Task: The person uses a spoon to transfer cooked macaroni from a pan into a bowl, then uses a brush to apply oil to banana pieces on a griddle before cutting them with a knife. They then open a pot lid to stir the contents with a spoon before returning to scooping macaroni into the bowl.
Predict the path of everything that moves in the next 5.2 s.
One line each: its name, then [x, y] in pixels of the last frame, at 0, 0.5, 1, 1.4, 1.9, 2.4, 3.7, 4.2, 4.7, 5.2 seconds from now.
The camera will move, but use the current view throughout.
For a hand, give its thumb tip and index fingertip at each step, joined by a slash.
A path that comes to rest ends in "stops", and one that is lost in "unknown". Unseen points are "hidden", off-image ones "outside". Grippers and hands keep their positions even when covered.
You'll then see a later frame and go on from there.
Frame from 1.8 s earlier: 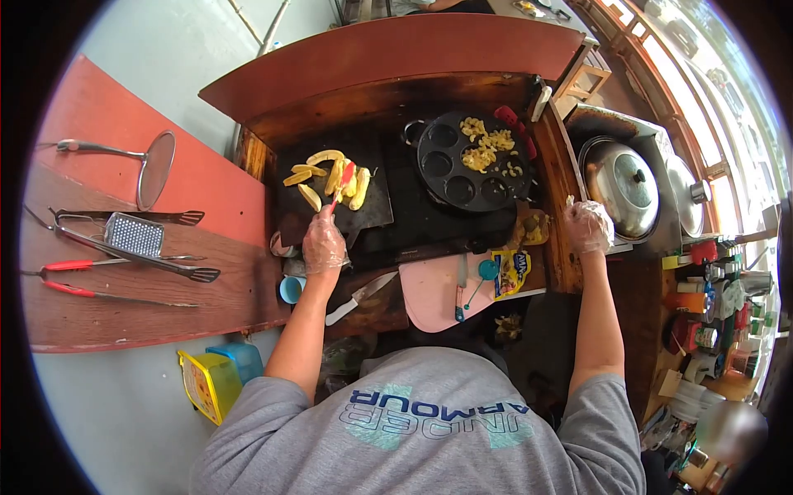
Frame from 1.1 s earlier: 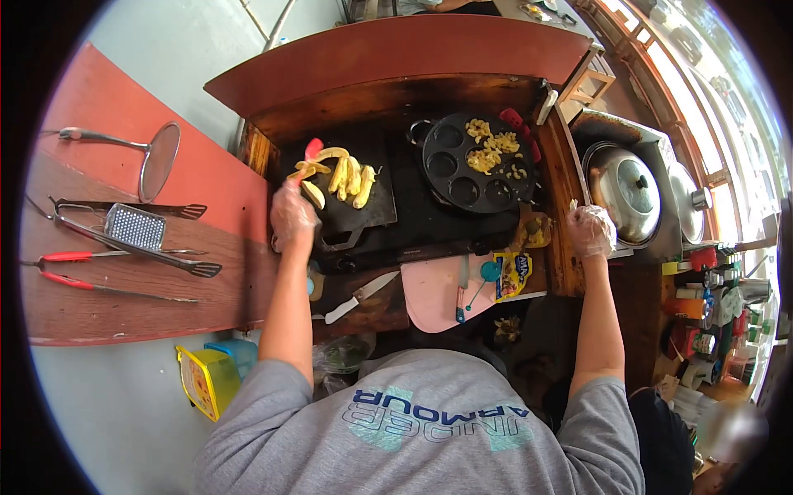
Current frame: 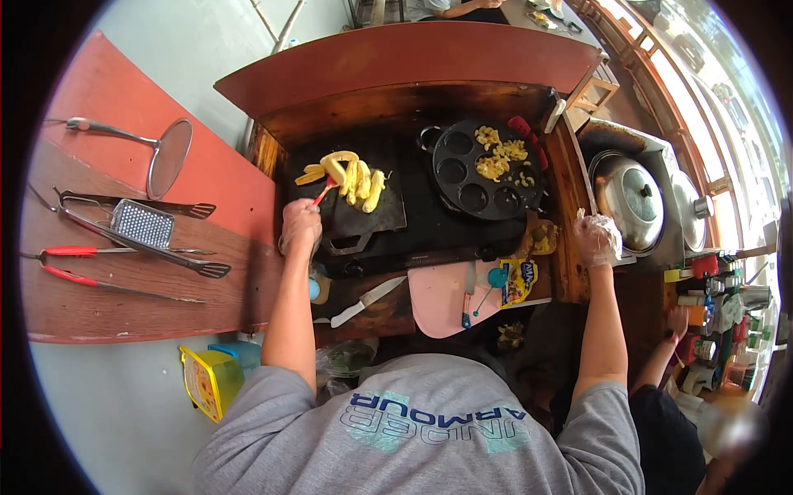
red silicone spatula: [325, 193] [314, 157] [342, 161] [363, 214] [379, 212] [346, 188] [300, 219] [362, 128] [379, 182] [419, 275]
short peeled banana piece: [335, 170] [352, 151] [372, 153] stops
thick peeled banana piece: [374, 191] [374, 191] [374, 191] [374, 191] [378, 191] [355, 187] [370, 185] stops
left hand: [312, 207]/[314, 207] [291, 173]/[294, 170] [316, 176]/[319, 174] [344, 234]/[344, 234] [360, 236]/[359, 233] [335, 212]/[338, 216] [287, 239]/[288, 238] [345, 132]/[346, 132] [343, 194]/[344, 194] [384, 288]/[385, 276]
right hand: [580, 217]/[585, 226] [557, 260]/[563, 268] [546, 304]/[551, 316] [513, 316]/[522, 326] [511, 326]/[522, 339] [519, 334]/[529, 348] [498, 334]/[509, 345] [489, 341]/[500, 350] [497, 347]/[506, 358] [476, 340]/[488, 348]

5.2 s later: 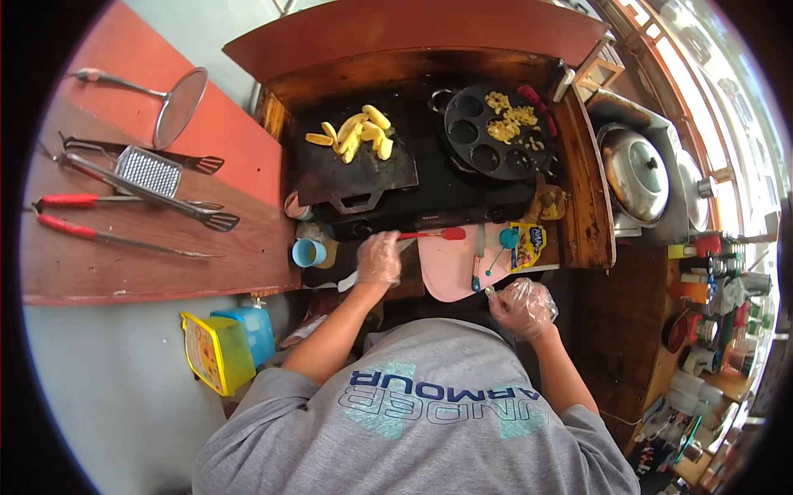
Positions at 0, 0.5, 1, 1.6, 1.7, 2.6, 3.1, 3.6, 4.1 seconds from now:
white-handled knife: [349, 281] [380, 263] [366, 202] [351, 126] [351, 127] [375, 127] [375, 136] [345, 145] [303, 163]
left hand: [395, 247]/[396, 235] [363, 285]/[358, 274] [334, 146]/[335, 143] [335, 144]/[347, 128] [337, 143]/[348, 128] [362, 144]/[370, 127] [367, 138]/[370, 138] [329, 164]/[337, 151] [299, 166]/[298, 181]
right hand: [492, 296]/[504, 305] [494, 293]/[512, 306] [507, 306]/[518, 316] [507, 307]/[517, 318] [506, 307]/[516, 318] [503, 303]/[513, 314] [506, 304]/[516, 314] [502, 297]/[514, 309] [497, 294]/[511, 305]

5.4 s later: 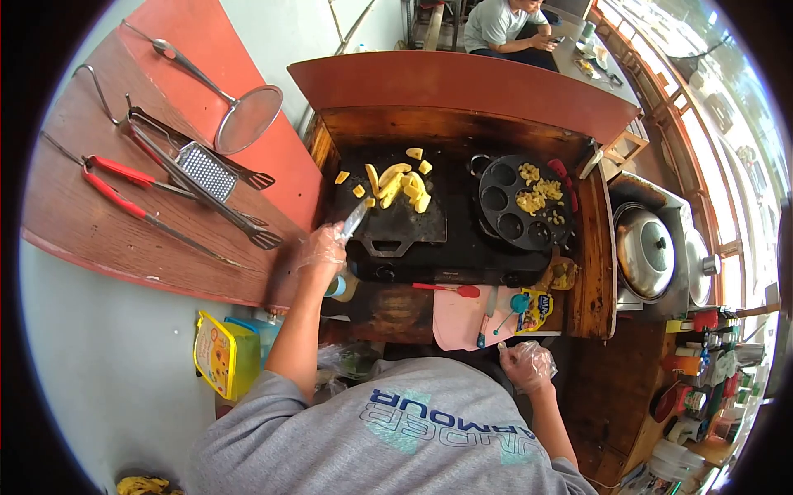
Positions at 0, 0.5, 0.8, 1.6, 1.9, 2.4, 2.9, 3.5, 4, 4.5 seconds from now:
white-handled knife: [352, 223] [346, 186] [344, 189] [347, 192] [360, 189] [378, 181] [374, 181] [361, 165] [357, 167] [357, 178]
left hand: [343, 239]/[342, 224] [338, 191]/[330, 200] [332, 195]/[328, 200] [339, 196]/[330, 211] [354, 189]/[347, 202] [365, 181]/[358, 185] [356, 183]/[356, 188] [350, 168]/[342, 175] [342, 174]/[341, 173] [344, 182]/[341, 187]

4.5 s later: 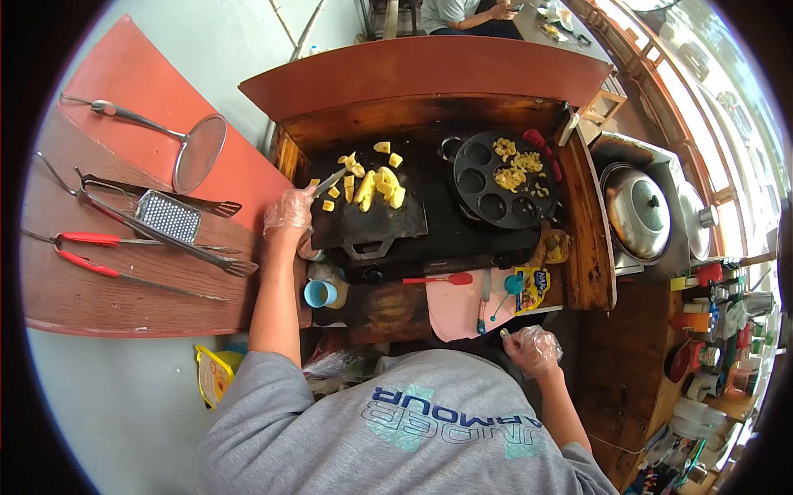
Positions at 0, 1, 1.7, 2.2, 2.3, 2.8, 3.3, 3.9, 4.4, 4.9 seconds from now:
white-handled knife: [325, 186] [345, 201] [340, 213] [348, 216] [350, 219] [350, 205] [367, 189] [366, 201] [349, 198] [414, 304]
left hand: [311, 193]/[310, 197] [326, 218]/[332, 211] [323, 224]/[328, 217] [331, 234]/[339, 221] [332, 234]/[341, 222] [335, 219]/[340, 206] [357, 196]/[349, 207] [350, 211]/[355, 207] [337, 221]/[337, 212] [402, 323]/[409, 307]

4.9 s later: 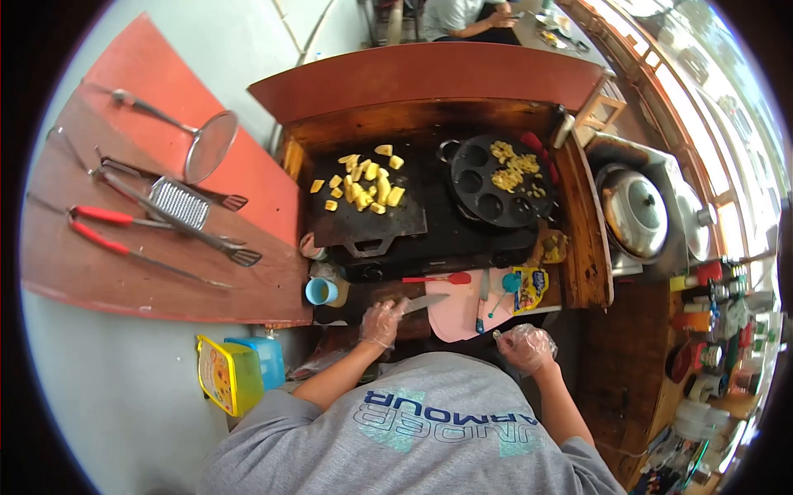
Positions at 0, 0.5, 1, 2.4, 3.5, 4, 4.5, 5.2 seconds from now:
domed steel lid: [634, 213] [634, 213] [636, 214] [512, 180] [710, 290] [706, 318] [700, 307] [692, 313]
steel slotted tongs: [174, 183] [174, 183] [174, 183] [195, 155] [601, 191] [607, 206] [625, 205] [617, 220]
left hand: [401, 320]/[409, 305] [423, 317]/[428, 300] [466, 376]/[465, 364] [123, 184]/[124, 181] [612, 199]/[611, 189] [630, 212]/[626, 208] [646, 212]/[637, 213] [636, 230]/[637, 227]
right hand: [501, 341]/[507, 344] [624, 255]/[626, 271] [648, 199]/[652, 196] [519, 158]/[525, 146] [733, 279]/[739, 275] [726, 312]/[732, 307] [719, 304]/[723, 298] [712, 309]/[715, 303]

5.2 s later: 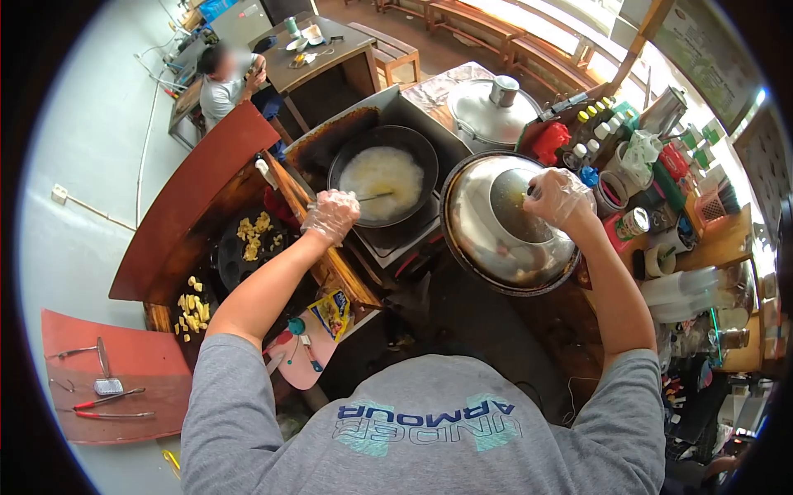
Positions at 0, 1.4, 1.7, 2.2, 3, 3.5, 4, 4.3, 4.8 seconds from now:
domed steel lid: [511, 223] [512, 240] [510, 242] [515, 249] [520, 248] [510, 248] stops
steel slotted tongs: [367, 198] [353, 182] [348, 202] [364, 190] [347, 193] [351, 213] [369, 208] [358, 185] [366, 192]
left hand: [349, 207]/[348, 205] [336, 195]/[334, 197] [334, 204]/[331, 208] [347, 195]/[347, 197] [331, 201]/[330, 206] [336, 225]/[331, 221] [351, 218]/[348, 219] [347, 198]/[342, 201] [346, 209]/[342, 210]
right hand: [530, 199]/[537, 186] [533, 224]/[540, 213] [532, 228]/[536, 218] [536, 233]/[539, 221] [536, 235]/[539, 220] [530, 236]/[533, 218] [531, 238]/[533, 221] stops

